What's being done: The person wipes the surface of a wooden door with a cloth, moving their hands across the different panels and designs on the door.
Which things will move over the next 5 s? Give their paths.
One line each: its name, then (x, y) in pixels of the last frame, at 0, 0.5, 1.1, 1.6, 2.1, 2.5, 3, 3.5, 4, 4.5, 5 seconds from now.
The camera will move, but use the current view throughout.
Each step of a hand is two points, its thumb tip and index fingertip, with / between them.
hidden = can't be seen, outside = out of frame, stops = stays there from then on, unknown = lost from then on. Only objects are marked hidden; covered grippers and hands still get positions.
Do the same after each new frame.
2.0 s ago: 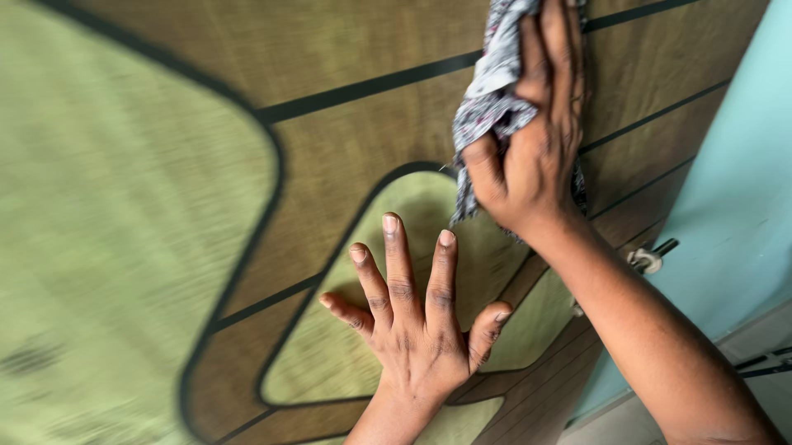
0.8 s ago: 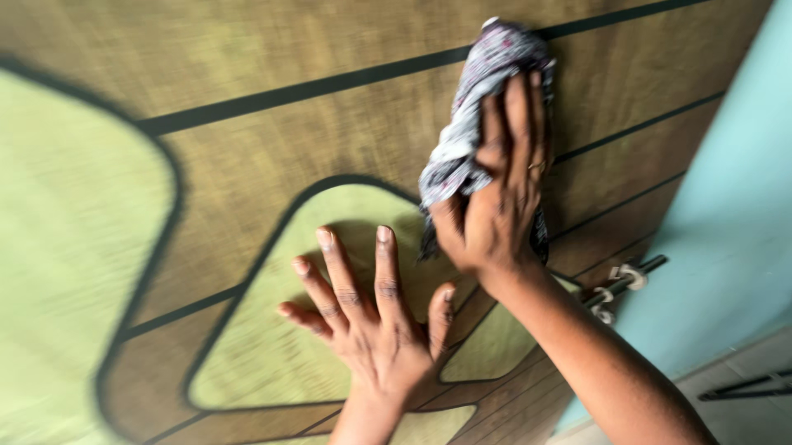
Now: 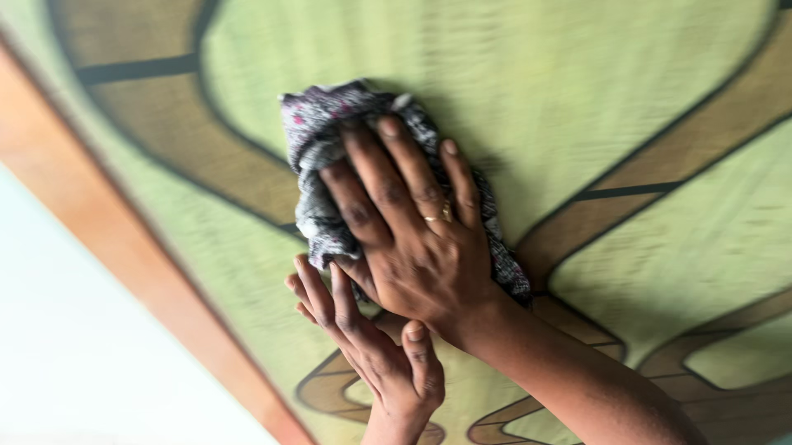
patterned gray cloth: (353, 161) (265, 290) (459, 258) (785, 211) outside outside outside (642, 323) (443, 341) (328, 329) (465, 236)
left hand: (413, 323)/(330, 269) (263, 385)/(249, 337) (496, 373)/(440, 310) (764, 336)/(736, 267) outside outside outside (624, 397)/(589, 337) (423, 413)/(384, 360) (327, 413)/(282, 366) (469, 358)/(425, 283)
right hand: (325, 249)/(331, 161) (251, 351)/(236, 298) (442, 314)/(447, 271) (721, 259)/(770, 220) outside outside outside (599, 343)/(643, 323) (417, 377)/(428, 345) (303, 380)/(309, 337) (424, 287)/(453, 245)

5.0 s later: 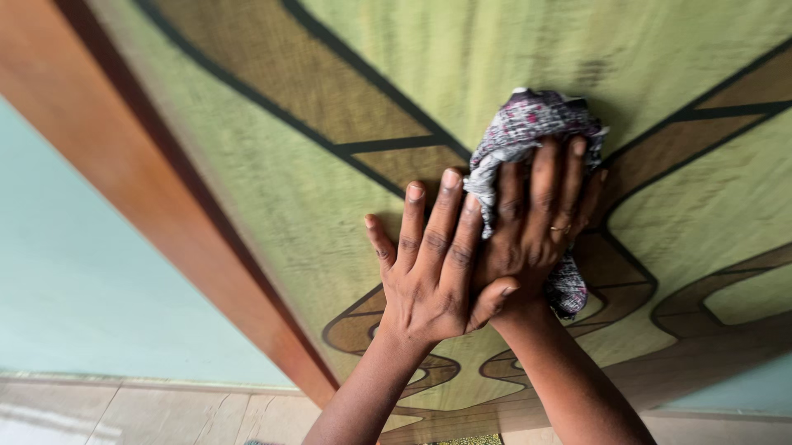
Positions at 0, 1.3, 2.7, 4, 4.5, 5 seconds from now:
patterned gray cloth: (526, 142) outside (485, 5) outside outside outside
left hand: (514, 275)/(468, 197) outside (471, 236)/(390, 130) unknown
right hand: (469, 201)/(511, 152) outside (426, 147)/(455, 11) outside outside outside

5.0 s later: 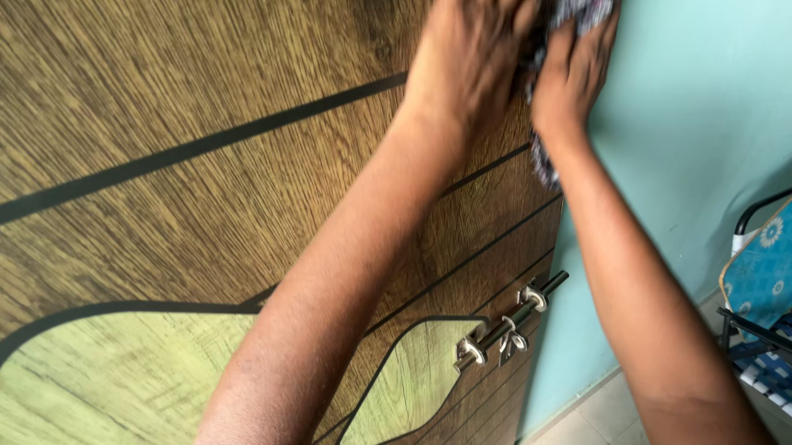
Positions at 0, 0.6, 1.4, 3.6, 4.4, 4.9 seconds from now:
patterned gray cloth: (559, 31) (503, 57) (262, 127) outside (222, 123) (410, 102)
right hand: (571, 29)/(614, 0) (513, 8)/outside (268, 193)/(245, 83) outside (212, 151)/(174, 32) (397, 140)/(439, 71)

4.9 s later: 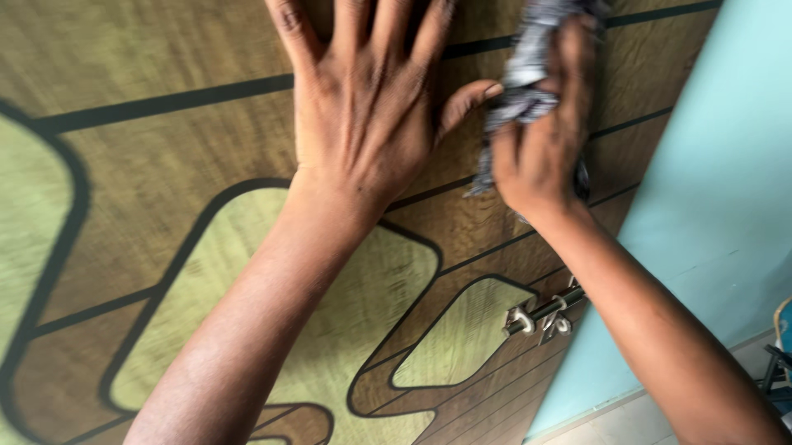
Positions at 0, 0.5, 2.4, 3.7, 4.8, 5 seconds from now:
patterned gray cloth: (532, 68) (658, 70) outside (412, 168) (635, 138) (515, 172)
left hand: (484, 85)/outside (478, 75)/outside outside (393, 281)/(341, 145) (540, 212)/(509, 100) (526, 221)/(488, 122)
right hand: (511, 101)/(566, 43) outside unknown

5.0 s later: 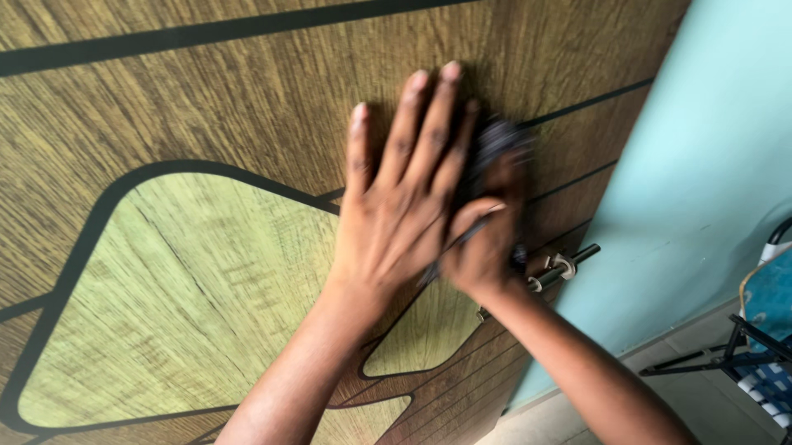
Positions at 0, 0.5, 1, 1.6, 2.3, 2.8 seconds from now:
patterned gray cloth: (493, 155) (585, 182) (301, 237) outside outside (267, 374)
left hand: (502, 205)/(462, 101) (389, 283)/(371, 233) (274, 354)/(222, 309) outside outside outside/(283, 407)
right hand: (456, 221)/(481, 169) (572, 185)/(611, 181) (281, 296)/(302, 228) outside outside (252, 428)/(251, 378)

